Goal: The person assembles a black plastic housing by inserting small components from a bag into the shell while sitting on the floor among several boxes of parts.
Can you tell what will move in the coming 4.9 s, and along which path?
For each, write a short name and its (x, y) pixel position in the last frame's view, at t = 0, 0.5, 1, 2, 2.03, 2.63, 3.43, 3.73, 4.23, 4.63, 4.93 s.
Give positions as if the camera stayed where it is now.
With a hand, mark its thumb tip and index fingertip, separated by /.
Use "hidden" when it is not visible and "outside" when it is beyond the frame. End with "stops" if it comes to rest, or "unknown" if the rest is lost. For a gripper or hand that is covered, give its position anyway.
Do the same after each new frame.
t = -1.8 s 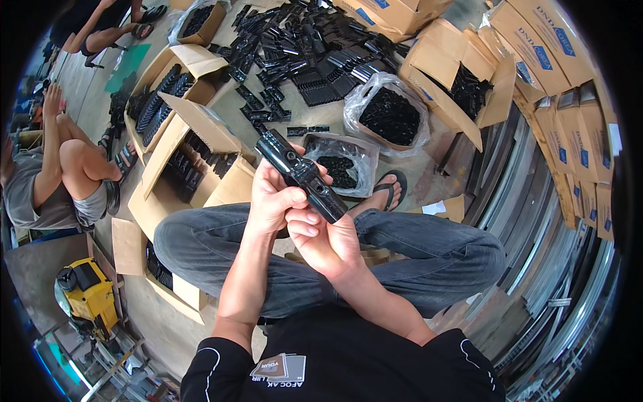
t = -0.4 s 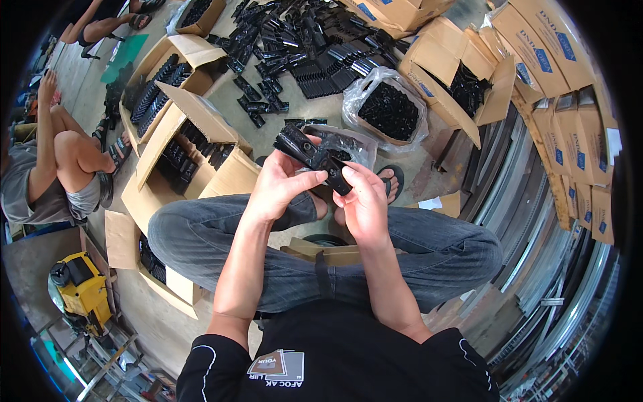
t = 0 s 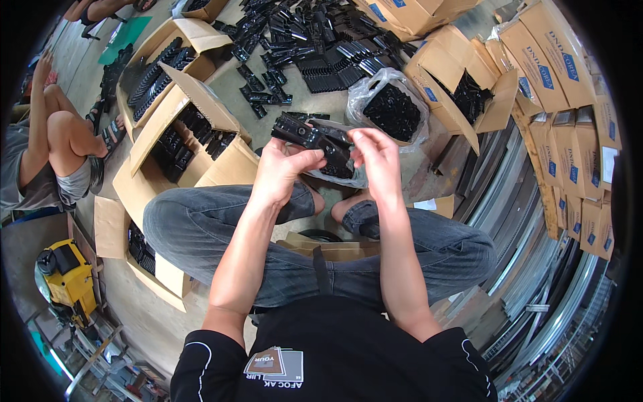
right hand: (354, 135)/(349, 134) (346, 163)/(346, 157) (348, 157)/(349, 154) (334, 145)/(335, 136) (334, 146)/(335, 137) (336, 146)/(337, 137) (336, 148)/(342, 151) (335, 143)/(341, 144) stops

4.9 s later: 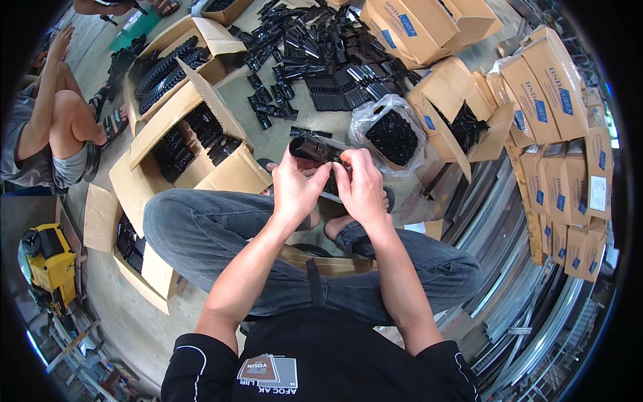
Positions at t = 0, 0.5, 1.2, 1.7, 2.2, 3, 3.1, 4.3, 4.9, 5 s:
black pipe joint housing: (316, 152) (322, 155) (319, 151) (321, 150) (323, 152) (316, 148) (284, 140) (189, 168) (186, 170) (185, 163)
left hand: (327, 164)/(316, 150) (331, 163)/(322, 151) (323, 154)/(320, 150) (321, 151)/(331, 155) (321, 151)/(328, 153) (307, 144)/(313, 142) (265, 128)/(270, 125) (189, 176)/(184, 172) (185, 182)/(179, 182) (184, 174)/(176, 177)
right hand: (338, 165)/(345, 163) (343, 161)/(349, 173) (340, 165)/(349, 160) (342, 164)/(351, 157) (341, 164)/(352, 158) (339, 168)/(357, 150) (345, 165)/(361, 151) (337, 190)/(346, 185) (341, 187)/(348, 179) (340, 191)/(346, 177)

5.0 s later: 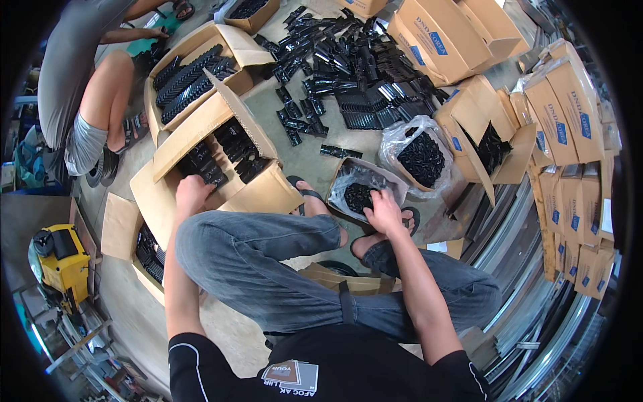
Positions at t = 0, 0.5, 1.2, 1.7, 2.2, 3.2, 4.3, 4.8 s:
black pipe joint housing: hidden (369, 123) (356, 125) (352, 123) (358, 124) (368, 145) (343, 173) (339, 165)
left hand: (209, 188)/(201, 191) (322, 123)/(310, 119) (346, 116)/(335, 124) (341, 116)/(336, 119) (344, 115)/(339, 117) (364, 151)/(368, 150) (344, 178)/(344, 169) (335, 157)/(343, 157)
right hand: (367, 210)/(374, 196) (363, 208)/(367, 196) (354, 203)/(361, 199) (353, 201)/(359, 199) (354, 201)/(360, 199) (355, 213)/(360, 203) (371, 185)/(369, 191) (408, 152)/(407, 157)

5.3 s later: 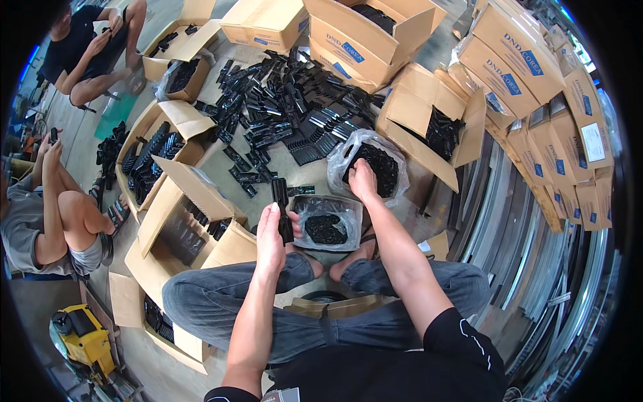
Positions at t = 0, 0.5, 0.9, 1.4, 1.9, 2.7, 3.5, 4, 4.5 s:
black pipe joint housing: (282, 209) (289, 215) (293, 212) (306, 215) (324, 225) (333, 238) stops
small black bolt: hidden (362, 175) (341, 209) (340, 210) hidden hidden hidden hidden hidden
left hand: (273, 205)/(285, 203) (289, 206)/(296, 208) (314, 222)/(303, 210) (325, 229)/(312, 215) (343, 241)/(329, 226) (347, 247)/(341, 242) stops
right hand: (351, 169)/(357, 167) (371, 173)/(364, 177) (355, 205)/(346, 210) (352, 211)/(342, 212) (344, 211)/(344, 219) (349, 212)/(345, 216) stops

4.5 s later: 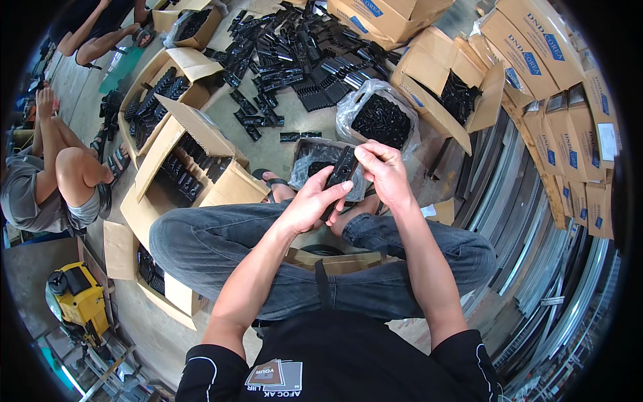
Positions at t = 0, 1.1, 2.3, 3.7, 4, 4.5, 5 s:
left hand: (350, 183)/(349, 182) (348, 187)/(349, 182) (332, 175)/(342, 173) (350, 205)/(341, 188) (345, 204)/(334, 190) (342, 203)/(334, 185) (339, 197)/(330, 175)
right hand: (358, 152)/(352, 153) (357, 154)/(351, 153) (341, 168)/(343, 168) (359, 163)/(354, 163) (356, 164)/(352, 166) stops

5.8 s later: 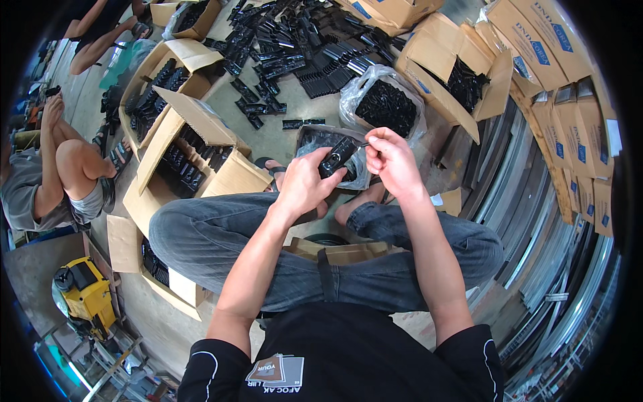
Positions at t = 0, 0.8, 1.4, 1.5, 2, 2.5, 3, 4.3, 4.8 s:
black pipe joint housing: (337, 158) (344, 160) (344, 160) (342, 159) (341, 157) (341, 157) (337, 154) (316, 157) (330, 157)
left hand: (341, 173)/(332, 155) (348, 174)/(341, 143) (348, 176)/(341, 143) (347, 175)/(340, 142) (345, 172)/(341, 141) (346, 172)/(341, 140) (339, 168)/(338, 144) (321, 150)/(317, 140) (335, 164)/(327, 146)
right hand: (371, 140)/(367, 138) (352, 156)/(349, 154) (352, 156)/(349, 154) (352, 157)/(347, 155) (354, 157)/(348, 151) (357, 155)/(348, 153) (357, 146)/(353, 156) (353, 148)/(350, 147) (349, 150)/(346, 145)

